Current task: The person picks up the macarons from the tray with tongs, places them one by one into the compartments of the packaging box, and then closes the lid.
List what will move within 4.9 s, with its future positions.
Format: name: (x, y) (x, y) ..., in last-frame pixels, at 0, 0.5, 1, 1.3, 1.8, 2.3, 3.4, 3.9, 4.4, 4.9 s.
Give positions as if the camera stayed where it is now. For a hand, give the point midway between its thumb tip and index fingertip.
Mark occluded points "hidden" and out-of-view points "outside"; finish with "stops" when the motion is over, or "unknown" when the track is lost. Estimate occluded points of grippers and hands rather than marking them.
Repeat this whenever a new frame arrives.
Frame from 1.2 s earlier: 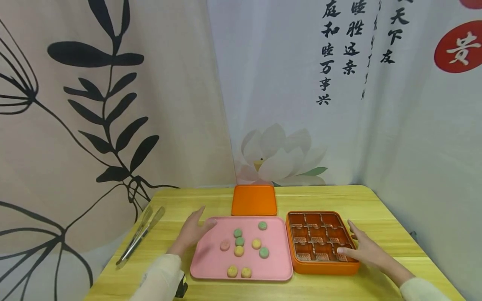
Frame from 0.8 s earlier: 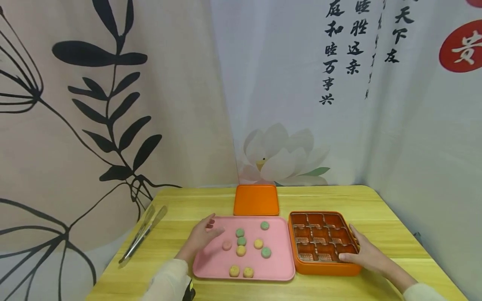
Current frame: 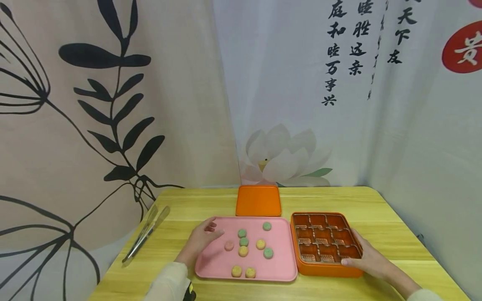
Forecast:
metal tongs: (146, 234) (146, 234) (146, 234) (146, 234) (147, 232) (145, 234) (147, 230) (147, 230) (152, 224) (168, 222)
left hand: (216, 223) (194, 219) (169, 218) (150, 217) (133, 226) (134, 233) (139, 238) (138, 240) (145, 230) (159, 228)

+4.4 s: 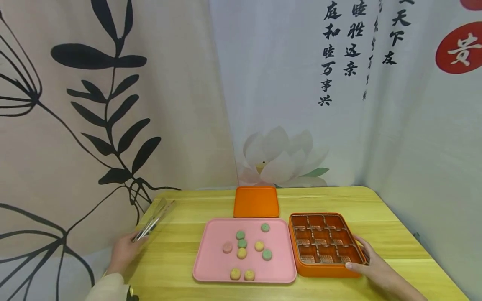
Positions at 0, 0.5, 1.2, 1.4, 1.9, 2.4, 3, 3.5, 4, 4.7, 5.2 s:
metal tongs: (148, 226) (165, 223) (189, 237) (192, 242) (195, 255) (197, 257) (197, 255) (196, 255) (207, 247) (263, 242) (279, 246)
pink macaron: (227, 247) (227, 247) (227, 247) (227, 247) (227, 247) (227, 247) (224, 245) (223, 242) (233, 236) (292, 236) (307, 243)
left hand: (141, 234) (155, 231) (178, 246) (180, 250) (184, 261) (185, 264) (184, 262) (183, 261) (194, 253) (246, 247) (260, 251)

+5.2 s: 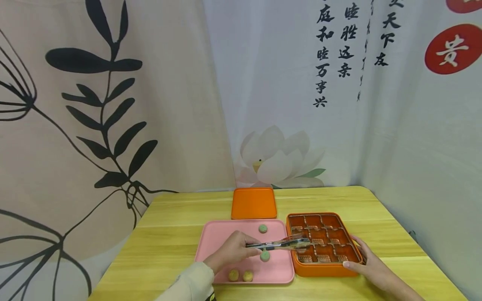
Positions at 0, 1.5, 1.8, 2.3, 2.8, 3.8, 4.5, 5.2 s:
metal tongs: (275, 245) (222, 230) (215, 240) (206, 258) (201, 272) stops
pink macaron: (304, 242) (304, 259) stops
yellow macaron: (233, 275) (233, 275) (233, 275) (233, 275) (233, 275) (234, 273) (233, 271) (229, 266)
left hand: (258, 251) (209, 239) (203, 247) (191, 264) (186, 276) stops

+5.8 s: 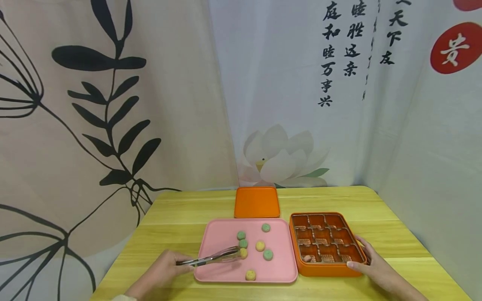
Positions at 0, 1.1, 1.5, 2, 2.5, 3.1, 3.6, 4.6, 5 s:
metal tongs: (206, 260) (278, 240) (297, 240) (295, 237) (278, 231) (253, 230) (228, 243) (218, 269) (218, 271)
yellow macaron: (234, 253) (308, 239) (327, 242) (327, 259) stops
left hand: (192, 266) (260, 245) (279, 245) (276, 244) (260, 238) (237, 239) (213, 248) (203, 273) (203, 277)

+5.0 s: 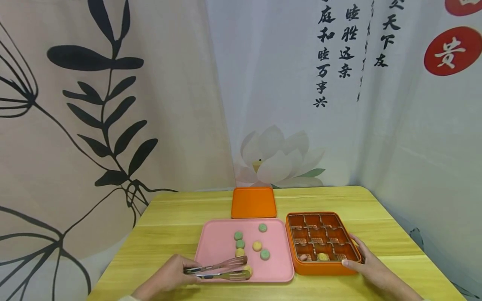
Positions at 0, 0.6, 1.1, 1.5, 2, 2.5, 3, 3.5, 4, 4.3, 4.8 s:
metal tongs: (215, 271) (215, 271) (215, 271) (212, 270) (211, 270) (211, 270) (212, 269) (219, 259) (243, 242) (265, 235) (301, 230)
yellow macaron: (248, 272) (247, 271) (245, 270) (243, 269) (243, 269) (242, 268) (242, 265) (249, 255) (271, 240) (294, 233) (331, 231)
left hand: (200, 277) (201, 276) (200, 277) (198, 277) (197, 277) (196, 277) (197, 275) (205, 264) (227, 248) (248, 241) (282, 236)

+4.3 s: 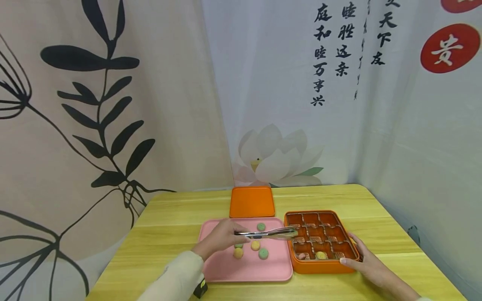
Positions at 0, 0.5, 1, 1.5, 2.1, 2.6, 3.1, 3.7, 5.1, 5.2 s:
metal tongs: (264, 234) (300, 229) (311, 236) (300, 228) (268, 223) (241, 229) (210, 242) (205, 254) (208, 259) (208, 259)
yellow macaron: (292, 232) (329, 229) (339, 251) (340, 257) stops
left hand: (246, 241) (280, 235) (292, 237) (282, 236) (251, 231) (226, 235) (197, 249) (189, 261) (194, 268) (193, 268)

